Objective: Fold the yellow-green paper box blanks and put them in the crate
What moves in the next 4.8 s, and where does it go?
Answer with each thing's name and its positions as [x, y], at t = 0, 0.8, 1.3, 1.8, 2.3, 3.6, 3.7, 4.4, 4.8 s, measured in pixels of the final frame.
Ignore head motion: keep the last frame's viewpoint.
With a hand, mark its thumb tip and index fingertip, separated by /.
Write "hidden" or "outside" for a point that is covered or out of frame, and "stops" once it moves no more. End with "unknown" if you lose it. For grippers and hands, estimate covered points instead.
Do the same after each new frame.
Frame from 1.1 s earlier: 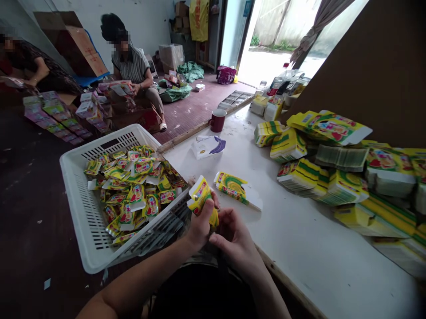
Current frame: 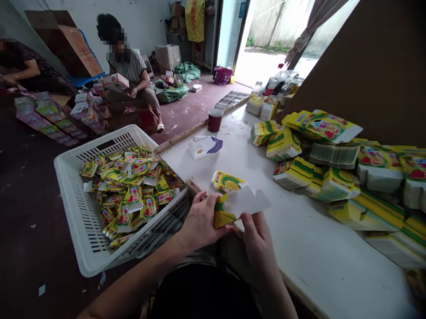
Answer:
yellow-green paper box blank: [225, 211] [228, 210] [224, 211] [116, 169] hidden hidden hidden hidden hidden
yellow-green paper box blank: [230, 183] [230, 183] [230, 183] [234, 183] [214, 199] [228, 200] [221, 209] [229, 212] [230, 217]
left hand: [235, 229]/[223, 199] [227, 222]/[222, 197] [227, 228]/[223, 197] [213, 194]/[206, 187] [206, 187]/[217, 184] [212, 190]/[214, 180] [224, 214]/[217, 180] [234, 230]/[229, 195] [228, 228]/[231, 202]
right hand: [242, 212]/[243, 196] [233, 216]/[234, 196] [228, 220]/[231, 198] [241, 196]/[243, 195] [228, 217]/[238, 217] [237, 210]/[236, 207] [235, 215]/[228, 211] [237, 203]/[228, 192] [240, 197]/[225, 190]

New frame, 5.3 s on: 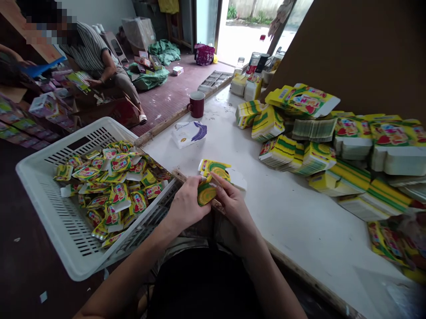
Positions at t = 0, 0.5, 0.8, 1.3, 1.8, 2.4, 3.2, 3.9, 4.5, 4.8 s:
yellow-green paper box blank: [207, 191] [212, 202] [207, 205] [119, 163] hidden hidden hidden hidden hidden hidden
yellow-green paper box blank: [217, 170] [217, 170] [217, 170] [216, 172] [224, 162] [183, 188] [204, 190] [199, 192] [212, 190] [214, 199]
left hand: [209, 201]/[204, 181] [209, 215]/[211, 186] [209, 218]/[210, 186] [131, 169]/[158, 163] [175, 171]/[182, 172] [180, 173]/[191, 179] [201, 177]/[201, 172] [184, 177]/[188, 161] [219, 206]/[207, 182] [219, 214]/[217, 182]
right hand: [213, 187]/[208, 173] [214, 212]/[208, 202] [215, 211]/[207, 209] [223, 178]/[225, 171] [223, 175]/[229, 180] [189, 211]/[198, 206] [212, 189]/[205, 183] [217, 195]/[211, 191] [229, 186]/[223, 175] [219, 192]/[212, 177]

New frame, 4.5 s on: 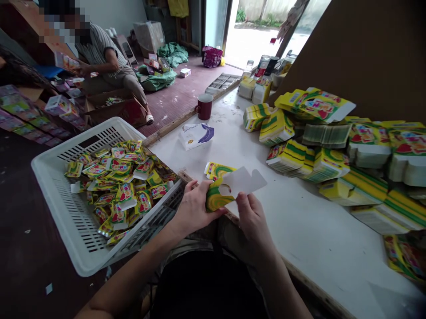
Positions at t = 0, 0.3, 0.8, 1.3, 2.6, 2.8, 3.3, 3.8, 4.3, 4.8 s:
yellow-green paper box blank: [220, 194] [222, 203] [225, 209] [218, 199] hidden hidden hidden hidden hidden hidden
yellow-green paper box blank: [220, 172] [220, 172] [220, 172] [220, 172] [220, 173] [220, 173] [200, 189] [210, 191] [209, 204] [225, 213]
left hand: [227, 210]/[215, 185] [226, 218]/[225, 185] [227, 219]/[227, 193] [223, 213]/[214, 183] [200, 180]/[201, 178] [209, 185]/[209, 183] [203, 186]/[208, 176] [198, 180]/[204, 175] [219, 213]/[212, 173] [228, 224]/[231, 189]
right hand: [238, 190]/[232, 179] [227, 196]/[220, 181] [234, 200]/[225, 180] [220, 210]/[211, 195] [234, 185]/[230, 175] [234, 185]/[229, 174] [216, 205]/[219, 190] [212, 197]/[213, 187] [227, 207]/[214, 203] [231, 200]/[220, 189]

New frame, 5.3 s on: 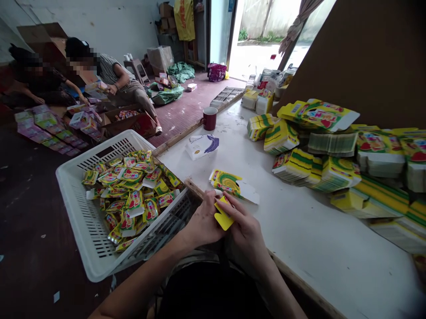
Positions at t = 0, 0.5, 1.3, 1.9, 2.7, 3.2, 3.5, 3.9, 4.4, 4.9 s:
yellow-green paper box blank: [228, 183] [228, 183] [231, 182] [210, 198] [221, 209] [226, 210] [227, 204] [224, 206] [220, 207] [221, 205]
left hand: [230, 221]/[227, 196] [224, 225]/[220, 194] [218, 197]/[217, 195] [212, 195]/[211, 188] [230, 224]/[222, 195] [231, 226]/[227, 193] [222, 216]/[219, 194] [222, 219]/[218, 197] [220, 219]/[215, 197] [221, 218]/[215, 195]
right hand: [232, 216]/[220, 202] [223, 220]/[215, 211] [238, 195]/[241, 198] [213, 218]/[221, 204] [239, 210]/[252, 187] [226, 219]/[225, 195] [236, 208]/[234, 189] [231, 216]/[225, 200] [234, 216]/[223, 200] [229, 212]/[229, 194]

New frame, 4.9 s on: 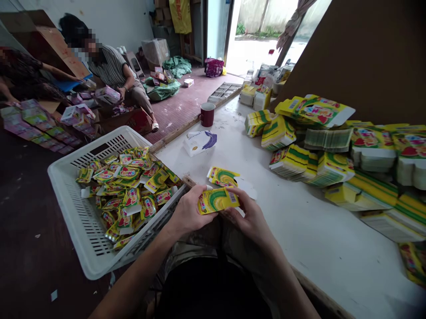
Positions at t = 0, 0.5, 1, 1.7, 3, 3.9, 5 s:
yellow-green paper box blank: [218, 200] [92, 182] hidden hidden hidden hidden hidden
yellow-green paper box blank: [225, 177] [223, 177] [208, 191] [201, 196] [222, 205] [158, 168] hidden
yellow-green paper box blank: hidden hidden [224, 179] [224, 179] [224, 179] [225, 178] [205, 196]
left hand: [218, 214]/[212, 191] [196, 181]/[200, 180] [210, 191]/[216, 189] [214, 193]/[203, 187] [226, 220]/[222, 195] [166, 182]/[180, 177] [206, 195]/[208, 189]
right hand: [226, 207]/[226, 190] [233, 188]/[232, 181] [220, 203]/[228, 192] [207, 212]/[207, 206] [221, 212]/[221, 190] [230, 190]/[237, 174] [208, 212]/[213, 198]

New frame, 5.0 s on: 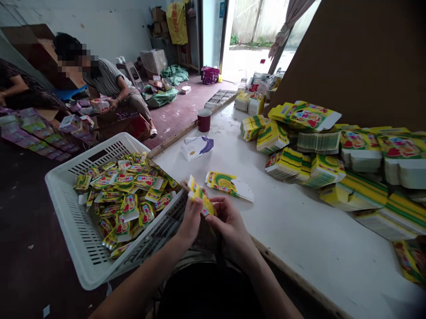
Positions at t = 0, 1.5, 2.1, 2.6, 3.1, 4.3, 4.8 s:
yellow-green paper box blank: [202, 199] [220, 206] [185, 184] hidden hidden hidden hidden
yellow-green paper box blank: [223, 183] [223, 183] [223, 183] [223, 182] [195, 205] [223, 222] [220, 208]
left hand: [203, 198]/[206, 193] [218, 217]/[215, 194] [189, 197]/[193, 184] [215, 198]/[215, 199] [196, 196]/[202, 198] [227, 229]/[226, 207] [218, 220]/[215, 198]
right hand: [206, 215]/[211, 202] [226, 211]/[222, 191] [226, 202]/[234, 180] [233, 194]/[237, 183] [198, 231]/[206, 206] [227, 211]/[222, 193] [227, 213]/[220, 198]

